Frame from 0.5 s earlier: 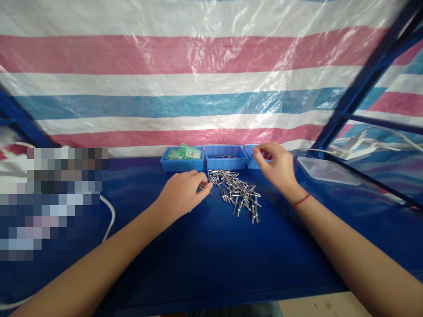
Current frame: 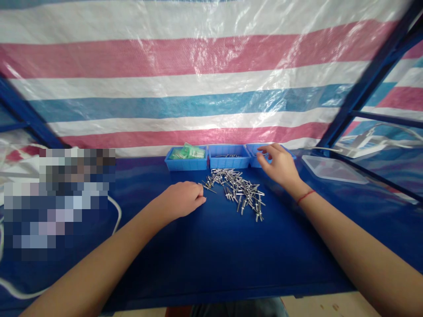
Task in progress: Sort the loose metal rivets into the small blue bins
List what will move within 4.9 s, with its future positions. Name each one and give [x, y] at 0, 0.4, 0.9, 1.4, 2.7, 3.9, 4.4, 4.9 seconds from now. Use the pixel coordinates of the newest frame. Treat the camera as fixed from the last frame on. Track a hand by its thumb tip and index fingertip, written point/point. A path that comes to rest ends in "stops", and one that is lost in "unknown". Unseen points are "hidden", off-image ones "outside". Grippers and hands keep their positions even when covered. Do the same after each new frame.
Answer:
silver metal rivet: [209, 188] [214, 181] [222, 178] [221, 176] [262, 145] hidden hidden hidden
left hand: [203, 198]/[198, 203] [213, 183]/[213, 189] [224, 182]/[224, 183] [223, 182]/[226, 181] [224, 188]/[227, 185] [230, 202]/[230, 200] [233, 206]/[236, 200] [231, 200]/[232, 201]
right hand: [258, 154]/[256, 151] [227, 178]/[223, 178] [224, 178]/[224, 180] [223, 177]/[222, 178] [259, 152]/[257, 156] [241, 159]/[238, 170] [239, 160]/[238, 172] [238, 162]/[236, 173]

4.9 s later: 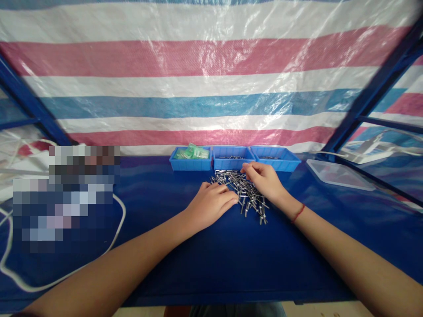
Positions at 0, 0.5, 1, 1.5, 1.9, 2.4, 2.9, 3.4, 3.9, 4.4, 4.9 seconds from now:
silver metal rivet: [237, 199] [226, 180] [230, 179] [228, 178] [231, 179] [242, 155] [265, 159] hidden hidden hidden hidden
silver metal rivet: hidden hidden hidden hidden [229, 203] [229, 203] [235, 203] [226, 180] [226, 179] [227, 181] [228, 176]
left hand: [236, 201]/[237, 203] [223, 179]/[227, 181] [226, 182]/[228, 183] [226, 182]/[229, 187] [228, 183]/[229, 183] [229, 185]/[227, 176] [234, 203]/[232, 205] [224, 181]/[227, 181] [226, 182]/[226, 178] [226, 180]/[226, 179] [223, 179]/[224, 178]
right hand: [243, 163]/[241, 175] [229, 190]/[225, 190] [233, 175]/[235, 181] [230, 179]/[229, 179] [231, 177]/[232, 177] [244, 161]/[241, 166] [272, 151]/[267, 160] [228, 182]/[224, 181] [227, 183]/[225, 186] [227, 183]/[225, 188] [231, 178]/[230, 177]

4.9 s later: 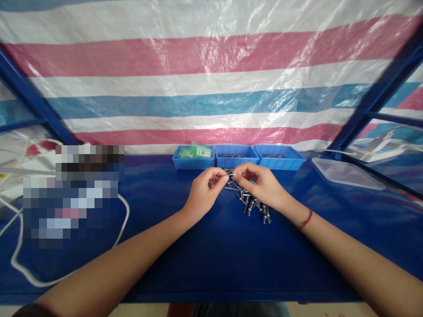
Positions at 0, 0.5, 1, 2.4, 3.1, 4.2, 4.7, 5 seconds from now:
silver metal rivet: [231, 174] [273, 149] hidden hidden hidden hidden hidden hidden
silver metal rivet: hidden hidden [235, 194] [239, 181] [244, 175] hidden hidden hidden
silver metal rivet: hidden hidden hidden hidden hidden [221, 190] [235, 180] [239, 179]
left hand: [226, 178]/[226, 177] [229, 184]/[233, 177] [235, 196]/[236, 195] [238, 181]/[238, 181] [234, 178]/[236, 179] [215, 185]/[218, 188] [235, 180]/[237, 174] [239, 183]/[240, 178]
right hand: [234, 176]/[233, 176] [270, 150]/[268, 152] [264, 155]/[260, 155] [240, 183]/[239, 195] [244, 177]/[243, 176] [255, 169]/[251, 166] [239, 186]/[235, 182] [241, 181]/[238, 183]

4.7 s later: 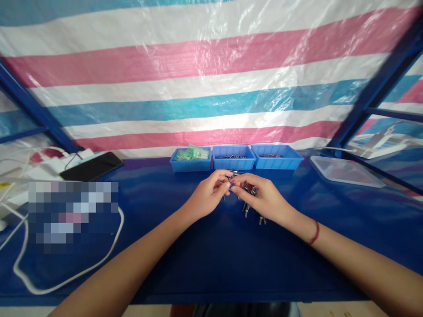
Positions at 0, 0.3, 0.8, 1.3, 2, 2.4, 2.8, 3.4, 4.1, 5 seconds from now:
silver metal rivet: [230, 182] [234, 181] [229, 181] [264, 149] hidden hidden hidden hidden hidden hidden
silver metal rivet: hidden hidden [193, 181] [196, 180] [201, 179] [231, 182] [233, 180] [231, 181] hidden hidden
silver metal rivet: hidden hidden hidden hidden hidden hidden hidden hidden [249, 211] [234, 180]
left hand: [230, 183]/[232, 176] [234, 185]/[235, 180] [230, 185]/[230, 183] [207, 166]/[211, 168] [203, 178]/[203, 182] [232, 184]/[230, 187] [234, 186]/[235, 186] [232, 185]/[231, 179] [248, 217]/[255, 211] [230, 186]/[232, 180]
right hand: [234, 188]/[230, 184] [235, 183]/[233, 185] [236, 183]/[232, 185] [262, 155]/[259, 159] [246, 168]/[245, 178] [233, 185]/[231, 185] [235, 182]/[231, 183] [235, 186]/[230, 190] [265, 154]/[259, 163] [237, 184]/[235, 180]

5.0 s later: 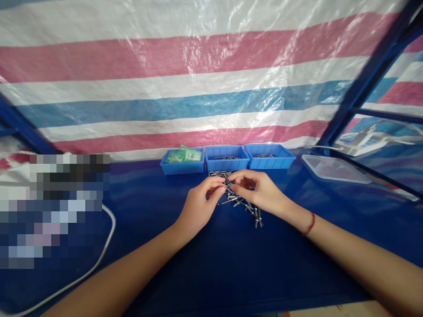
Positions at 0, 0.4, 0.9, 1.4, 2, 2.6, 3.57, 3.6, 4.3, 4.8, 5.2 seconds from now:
silver metal rivet: [227, 183] [227, 185] [227, 187] [263, 154] hidden hidden hidden hidden hidden hidden hidden
silver metal rivet: hidden hidden hidden hidden hidden [234, 189] [226, 185] [226, 185] [229, 186] [229, 184] [223, 185]
left hand: [224, 189]/[226, 182] [226, 189]/[227, 184] [224, 189]/[224, 188] [241, 215]/[248, 215] [239, 211]/[245, 207] [229, 195]/[237, 195] [229, 192]/[231, 181] [228, 191]/[230, 182] [230, 193]/[231, 194] [229, 191]/[231, 192] [224, 188]/[224, 188]
right hand: [231, 187]/[229, 183] [229, 186]/[227, 185] [229, 189]/[225, 192] [272, 145]/[266, 151] [249, 161]/[245, 166] [235, 177]/[234, 192] [228, 186]/[225, 187] [229, 186]/[225, 187] [230, 183]/[230, 184] stops

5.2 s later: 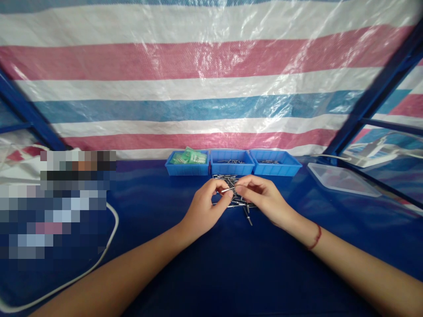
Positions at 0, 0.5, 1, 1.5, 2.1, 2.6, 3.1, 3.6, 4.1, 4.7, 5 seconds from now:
silver metal rivet: [229, 189] [264, 161] hidden hidden hidden hidden hidden hidden hidden hidden hidden
silver metal rivet: hidden hidden hidden hidden [236, 204] [225, 189] [225, 187] [229, 188] [244, 165] hidden hidden
left hand: [229, 193]/[229, 193] [230, 196]/[233, 192] [246, 225]/[251, 224] [247, 228]/[245, 224] [234, 209]/[237, 208] [223, 190]/[226, 194] [223, 188]/[225, 189] [229, 192]/[231, 191] [230, 193]/[230, 182] [216, 217]/[216, 211] [216, 206]/[214, 214]
right hand: [235, 189]/[236, 191] [265, 158]/[266, 162] [263, 163]/[258, 169] [255, 169]/[250, 177] [245, 175]/[242, 187] [241, 186]/[236, 185] [235, 187]/[235, 189] [236, 190]/[233, 191] [245, 175]/[241, 178] [271, 157]/[264, 166] [254, 167]/[250, 177]

